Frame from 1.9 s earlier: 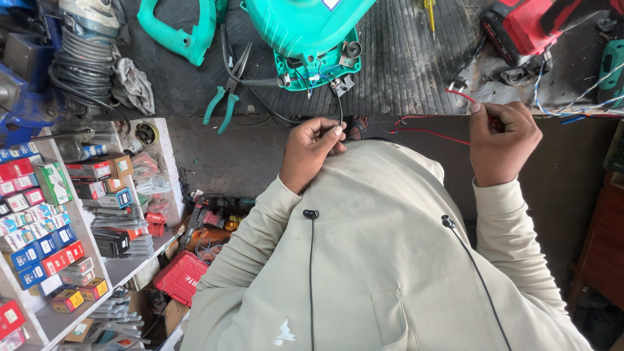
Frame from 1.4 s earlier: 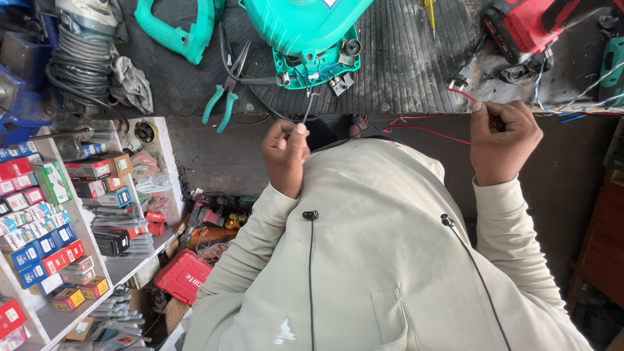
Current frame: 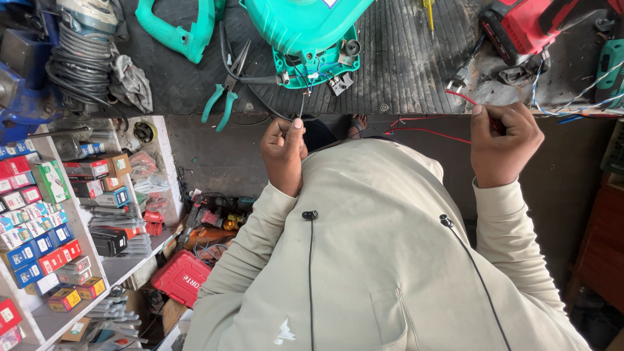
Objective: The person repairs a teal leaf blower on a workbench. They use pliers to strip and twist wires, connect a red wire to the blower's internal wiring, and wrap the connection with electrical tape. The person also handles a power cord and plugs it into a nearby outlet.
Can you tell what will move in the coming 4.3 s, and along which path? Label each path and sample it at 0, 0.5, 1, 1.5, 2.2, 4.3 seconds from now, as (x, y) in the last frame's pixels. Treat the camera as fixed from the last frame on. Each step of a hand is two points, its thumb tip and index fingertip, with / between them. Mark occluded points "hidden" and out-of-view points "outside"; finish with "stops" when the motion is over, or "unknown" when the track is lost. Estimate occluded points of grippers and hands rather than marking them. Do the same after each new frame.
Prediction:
red test wire: (466, 98) (470, 99) (472, 100) (463, 123) (337, 113) (297, 144)
thin black test lead: (301, 107) (303, 107) (302, 108) (272, 118) (303, 125) (231, 181)
left hand: (297, 122)/(297, 139) (300, 121)/(299, 139) (299, 122)/(298, 139) (267, 134)/(269, 141) (310, 151)/(316, 145) (246, 203)/(261, 200)
right hand: (481, 111)/(481, 114) (487, 113)/(486, 119) (488, 111)/(487, 118) (486, 125)/(482, 136) (324, 163)/(321, 153) (279, 242)/(267, 244)

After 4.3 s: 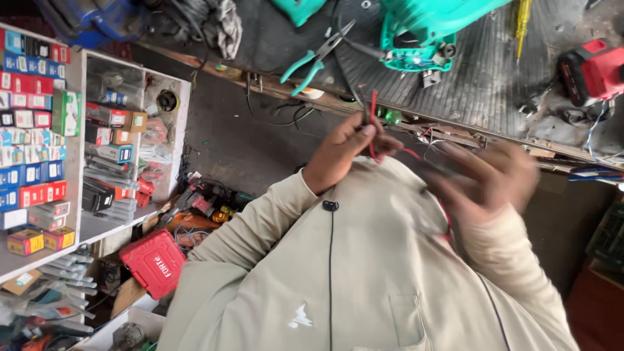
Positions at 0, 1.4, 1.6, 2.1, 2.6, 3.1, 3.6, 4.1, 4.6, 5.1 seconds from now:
red test wire: (373, 122) (250, 200) (227, 176) (193, 119) (186, 83) (151, 49) stops
red cordless drill: (595, 71) (595, 71) (595, 71) (595, 71) (595, 71) (595, 71) (595, 71) outside outside outside
black two-pin plug with short cord: (530, 107) (530, 107) (530, 107) (530, 107) (530, 107) (530, 107) (530, 107) (530, 107) (542, 121) (552, 112)
left hand: (369, 130)/(380, 133) (165, 175)/(156, 173) (206, 206)/(197, 183) unknown
right hand: (430, 154)/(445, 137) (281, 198)/(287, 194) (227, 212)/(229, 207) (216, 188)/(216, 180) (205, 178)/(192, 157) (362, 170)/(365, 161) outside outside outside outside

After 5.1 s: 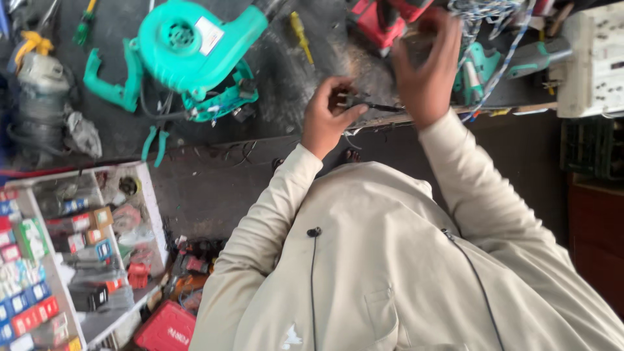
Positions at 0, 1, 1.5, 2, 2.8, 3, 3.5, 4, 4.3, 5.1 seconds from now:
black blower power cord: (190, 132) (190, 132) (190, 132) (190, 132) (250, 168) (271, 173) (247, 218) (236, 186) (267, 182) (284, 198)
left hand: (366, 110)/(351, 85) (358, 152)/(360, 143) (353, 172)/(358, 164) (296, 201)/(303, 192) (252, 168)/(260, 170) (238, 175)/(250, 172) (300, 205)/(291, 174) (147, 207)/(145, 213) (224, 215)/(214, 185) (204, 195)/(211, 190)

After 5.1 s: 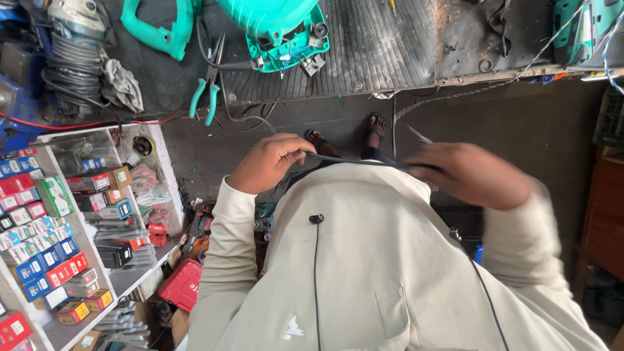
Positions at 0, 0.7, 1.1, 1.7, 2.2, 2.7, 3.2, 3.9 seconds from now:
teal-handled long-nose pliers: (210, 80) (210, 80) (210, 80) (307, 134) (391, 69) (404, 60) (408, 53) (408, 51)
black blower power cord: (361, 162) (366, 144) (372, 112) (407, 76) (416, 76) (436, 62) (441, 55) (442, 51)
black cord end with twisted blue-white wire: (439, 99) (418, 86) (361, 64) (383, 48) (373, 37) (379, 32) (380, 26) (375, 33)
left hand: (302, 155)/(310, 150) (322, 179)/(330, 171) (207, 123)/(166, 95) (301, 160)/(303, 155) (406, 97)/(400, 81) (432, 83)/(414, 78) (437, 79)/(422, 78) (438, 75)/(421, 74)
right hand: (420, 179)/(409, 165) (356, 161)/(346, 153) (366, 129)/(351, 139) (406, 101)/(407, 98) (442, 91)/(445, 80) (472, 77)/(471, 65) (476, 67)/(478, 57) (475, 60)/(477, 50)

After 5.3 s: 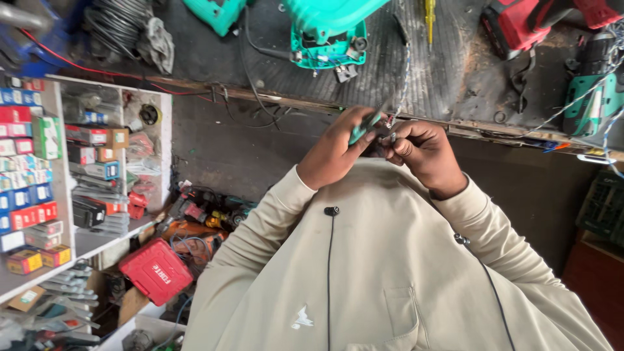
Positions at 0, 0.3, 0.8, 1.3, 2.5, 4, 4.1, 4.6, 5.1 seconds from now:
teal-handled long-nose pliers: (369, 124) (344, 156) (318, 173) (312, 181) (302, 164) (326, 165) (336, 169) (356, 204) (341, 182)
black blower power cord: (392, 138) (357, 155) (334, 175) (331, 182) (340, 173) (357, 180) (359, 181) (395, 198) (389, 197)
left hand: (372, 137)/(383, 113) (324, 159)/(344, 128) (297, 161)/(310, 141) (297, 165)/(297, 157) (321, 176)/(323, 161) (313, 172)/(312, 155) (326, 175)/(319, 161) (359, 216)/(348, 208) (349, 194)/(364, 176)
right hand: (398, 143)/(393, 146) (351, 157)/(357, 154) (327, 173)/(334, 166) (322, 178)/(328, 174) (349, 179)/(342, 183) (368, 163)/(357, 154) (373, 159)/(358, 155) (431, 175)/(428, 169) (411, 175)/(400, 168)

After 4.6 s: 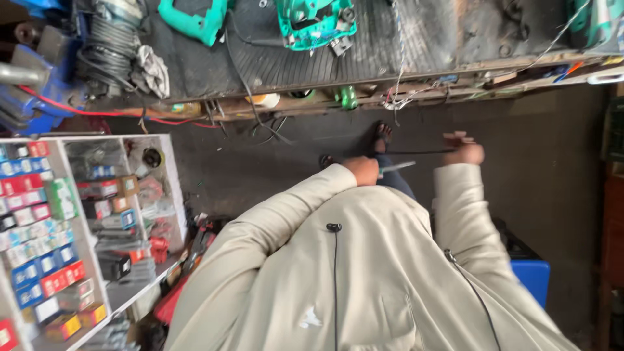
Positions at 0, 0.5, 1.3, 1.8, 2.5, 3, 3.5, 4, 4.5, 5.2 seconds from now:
teal-handled long-nose pliers: (386, 169) (367, 144) (370, 131) (370, 148) (475, 88) (500, 23) (425, 55) (365, 117) (374, 155) (321, 100)
black blower power cord: (424, 152) (420, 147) (412, 125) (416, 134) (548, 50) outside (469, 62) (382, 120) (403, 138) (361, 139)
left hand: (393, 179)/(378, 175) (378, 153)/(389, 133) (369, 147)/(379, 128) (370, 161)/(383, 147) (480, 98)/(483, 87) (511, 36)/(496, 35) (398, 77)/(411, 31) (363, 132)/(351, 121) (382, 173)/(365, 170) (348, 125)/(349, 123)
right hand: (455, 117)/(451, 112) (437, 117)/(424, 114) (425, 113)/(414, 110) (399, 145)/(395, 137) (530, 64)/(531, 54) outside (488, 28)/(464, 25) (399, 78)/(378, 84) (418, 96)/(419, 95) (365, 129)/(368, 126)

